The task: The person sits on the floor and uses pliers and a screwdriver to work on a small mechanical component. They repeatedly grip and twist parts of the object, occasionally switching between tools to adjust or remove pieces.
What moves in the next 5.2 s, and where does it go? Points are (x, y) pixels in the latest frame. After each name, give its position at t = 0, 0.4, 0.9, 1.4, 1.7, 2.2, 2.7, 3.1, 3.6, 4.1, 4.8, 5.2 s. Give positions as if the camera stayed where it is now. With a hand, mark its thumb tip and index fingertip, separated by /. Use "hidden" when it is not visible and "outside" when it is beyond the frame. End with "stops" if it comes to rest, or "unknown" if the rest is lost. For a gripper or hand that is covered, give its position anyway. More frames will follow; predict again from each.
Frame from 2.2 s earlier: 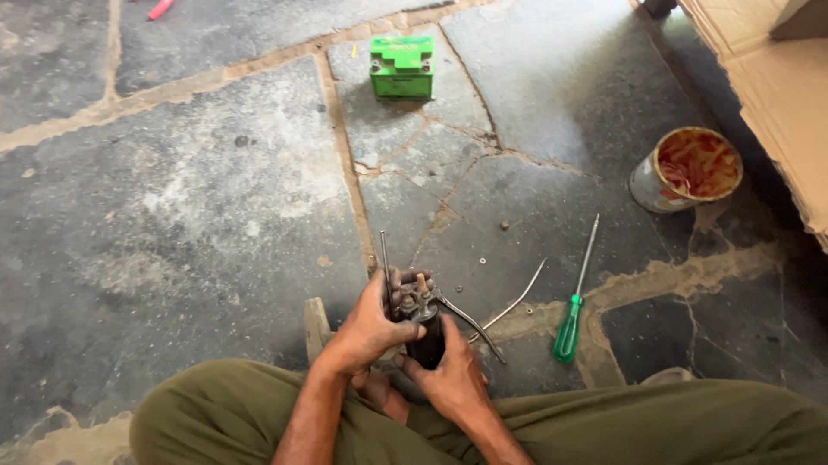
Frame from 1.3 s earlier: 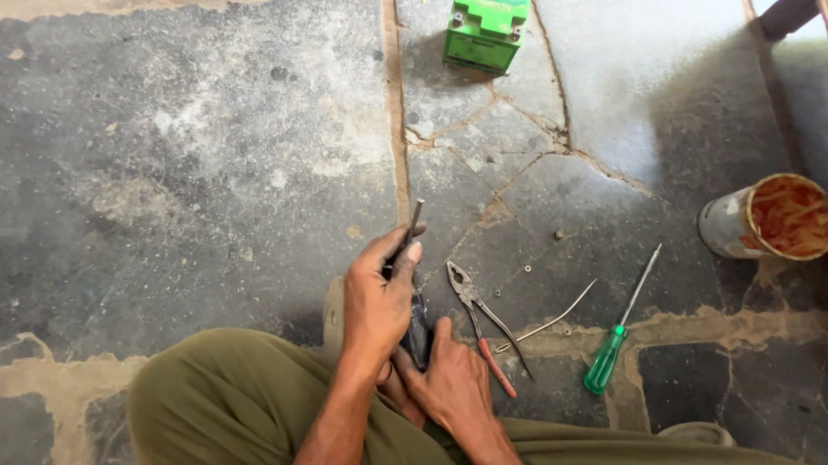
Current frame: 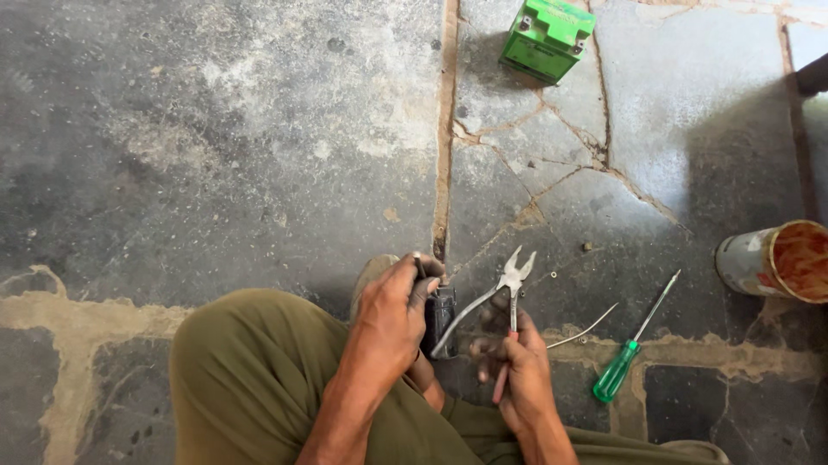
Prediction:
pliers with one red handle: (502, 300) (529, 304) (524, 306) (540, 312) (586, 360) (590, 363) (503, 327) (506, 332) (552, 350) (570, 372) (540, 356) (531, 359)
straight metal rod: (420, 270) (430, 264) (438, 269) (442, 273) (448, 276) (449, 276) (448, 279) (447, 281) (445, 283) (451, 292) (441, 280) (447, 285)
left hand: (432, 278)/(433, 266) (437, 274)/(437, 261) (441, 282)/(444, 262) (440, 287)/(443, 260) (437, 294)/(449, 267) (438, 298)/(450, 266) (437, 310)/(465, 279) (432, 309)/(461, 280) (443, 297)/(456, 272) stops
right hand: (502, 342)/(500, 309) (522, 337)/(514, 311) (502, 330)/(505, 309) (508, 337)/(513, 324) (548, 368)/(561, 384) (562, 386)/(574, 398) (525, 373)/(513, 310) (516, 385)/(514, 319) (542, 377)/(568, 322) (530, 378)/(573, 332) (524, 376)/(555, 326) (520, 378)/(545, 326)

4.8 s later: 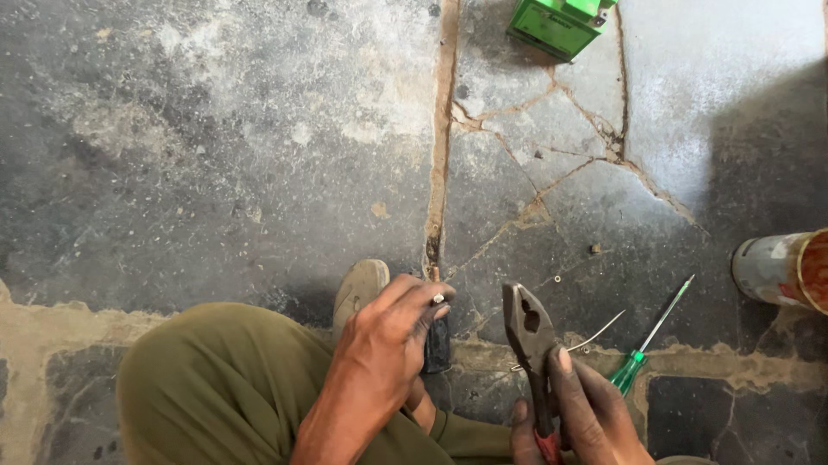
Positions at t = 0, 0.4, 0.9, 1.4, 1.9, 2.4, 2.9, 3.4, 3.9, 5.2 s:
black cylindrical solenoid: (436, 341) (436, 341) (436, 341) (436, 341) (436, 341) (436, 341) (436, 341) (436, 341) (436, 341) (525, 358)
pliers with one red handle: (537, 371) (527, 373) (485, 353) (528, 357) (553, 382) (482, 351) (521, 355) (529, 364) (520, 291) (467, 267)
straight metal rod: (436, 304) (442, 308) (442, 308) (441, 309) (445, 312) (441, 317) (441, 306) (441, 307) (408, 275) hidden
left hand: (433, 321)/(448, 292) (436, 327)/(452, 297) (419, 335)/(455, 304) (436, 325)/(456, 294) (435, 329)/(459, 296) (430, 331)/(451, 304) (431, 321)/(453, 289) (429, 325)/(453, 292) (427, 279)/(432, 257) (477, 353)/(467, 286)
right hand: (524, 406)/(564, 357) (520, 408)/(552, 355) (506, 415)/(509, 346) (519, 402)/(551, 342) (538, 415)/(580, 364) (500, 408)/(509, 347) (517, 399)/(546, 337) (520, 405)/(555, 345) (515, 345)/(546, 283) (530, 328)/(531, 299)

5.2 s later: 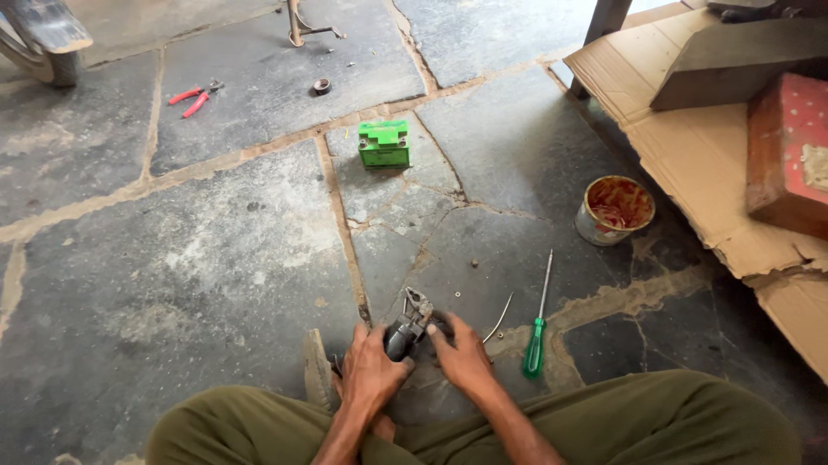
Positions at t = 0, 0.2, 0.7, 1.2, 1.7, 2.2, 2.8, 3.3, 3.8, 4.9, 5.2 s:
black cylindrical solenoid: (405, 336) (394, 330) (362, 312) (364, 312) (355, 316) (353, 316) (355, 305) (357, 303) (352, 302) (300, 286) (303, 285)
green-handled screwdriver: (540, 320) (540, 320) (540, 320) (540, 320) (540, 320) (540, 320) (540, 320) (540, 320) (540, 320) (419, 318) (373, 336)
left hand: (407, 362)/(383, 319) (400, 362)/(390, 317) (376, 354)/(387, 312) (380, 349)/(389, 313) (375, 350)/(386, 309) (377, 350)/(384, 311) (398, 338)/(385, 308) (404, 338)/(388, 301) (401, 339)/(389, 306) (360, 287)/(337, 285) (362, 290)/(335, 276)
right hand: (428, 325)/(431, 310) (428, 327)/(429, 308) (400, 333)/(394, 314) (410, 341)/(408, 326) (401, 336)/(398, 320) (400, 335)/(398, 320) (398, 323)/(401, 299) (408, 315)/(411, 299) (397, 323)/(399, 305) (434, 339)/(433, 303) (401, 375)/(390, 335)

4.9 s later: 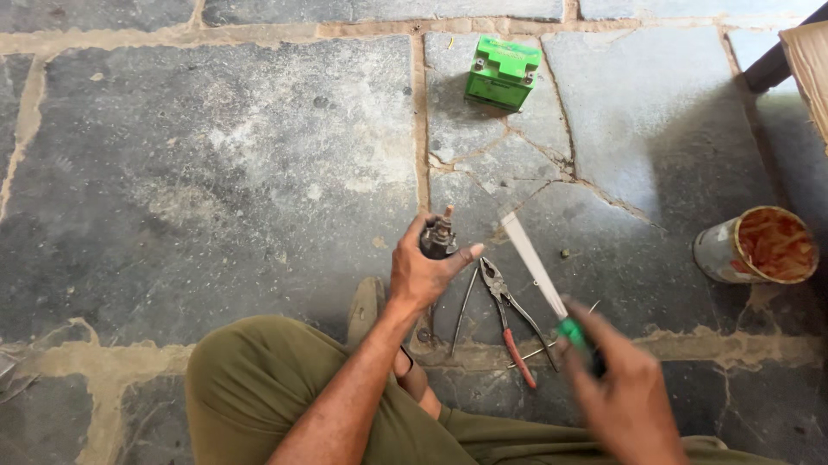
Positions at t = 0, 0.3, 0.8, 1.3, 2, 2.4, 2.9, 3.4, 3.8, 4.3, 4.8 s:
black cylindrical solenoid: (437, 239) (439, 241) (442, 242) (437, 239) (427, 237) (428, 235) (423, 233) (436, 250) (438, 267) (451, 276) (458, 273)
green-handled screwdriver: (567, 323) (513, 330) (523, 355) (518, 349) (494, 352) (487, 351) (478, 356) (549, 333) (539, 348) (554, 363) (554, 368)
left hand: (480, 250)/(446, 236) (482, 255)/(450, 227) (482, 260)/(450, 225) (479, 256)/(448, 223) (467, 248)/(434, 217) (465, 245)/(435, 215) (461, 241)/(429, 216) (433, 219)/(442, 222) (432, 216)/(454, 231) (459, 238)/(463, 259) (463, 244)/(468, 256)
right hand: (565, 346)/(572, 302) (521, 375)/(518, 325) (529, 372)/(520, 331) (527, 355)/(509, 329) (516, 353)/(488, 357) (497, 357)/(480, 339) (502, 348)/(451, 343) (543, 350)/(549, 320) (548, 364)/(542, 323) (567, 389)/(554, 353) (560, 391)/(548, 354)

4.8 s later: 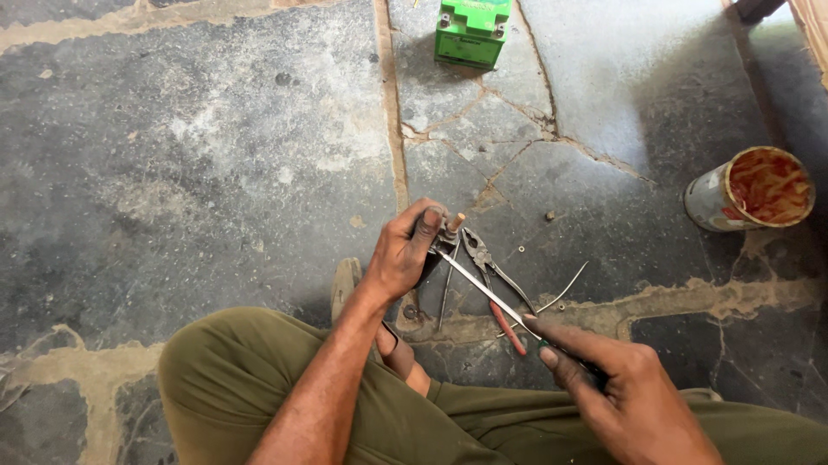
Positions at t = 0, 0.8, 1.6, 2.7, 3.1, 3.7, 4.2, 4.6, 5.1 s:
black cylindrical solenoid: (435, 248) (428, 246) (431, 238) (416, 221) (447, 247) (473, 283) (470, 290) (460, 272) (477, 262)
green-handled screwdriver: (541, 338) (509, 331) (556, 298) (499, 315) (538, 293) (540, 305) stops
left hand: (436, 217)/(446, 229) (418, 206)/(418, 238) (457, 248)/(438, 222) (446, 238)/(419, 216) (473, 276)/(454, 237) (477, 312)/(479, 262) (475, 322)/(471, 270) (465, 228)/(471, 247) (492, 275)/(488, 232)
right hand: (547, 362)/(535, 324) (516, 361)/(500, 312) (555, 319)/(559, 282) (505, 347)/(489, 298) (534, 305)/(549, 294) (485, 296)/(495, 281) (489, 309)/(491, 288) (474, 306)/(493, 258) (464, 310)/(508, 254)

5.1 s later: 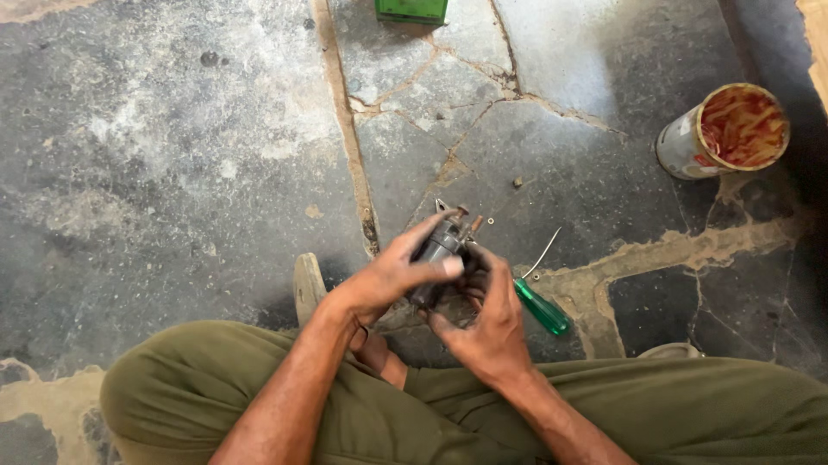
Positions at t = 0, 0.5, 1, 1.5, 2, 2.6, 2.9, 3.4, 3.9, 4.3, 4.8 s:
black cylindrical solenoid: (440, 256) (386, 242) (392, 228) (388, 247) (424, 257) (400, 262) (402, 263) (412, 266) (376, 240) (386, 264) (391, 273)
left hand: (454, 271)/(451, 218) (400, 255)/(379, 216) (415, 250)/(391, 219) (418, 247)/(387, 213) (403, 205)/(416, 221) (374, 208)/(389, 220) (378, 215)/(387, 219) (396, 220)/(395, 218) (386, 202)/(360, 205) (404, 244)/(370, 220) (384, 241)/(350, 232)
right hand: (430, 308)/(472, 245) (460, 269)/(492, 230) (459, 267)/(489, 228) (456, 273)/(485, 233) (441, 303)/(447, 266) (429, 294)/(438, 263) (432, 286)/(437, 272) (437, 292)/(448, 283) (450, 304)/(479, 276) (454, 294)/(468, 274) (471, 290)/(499, 265)

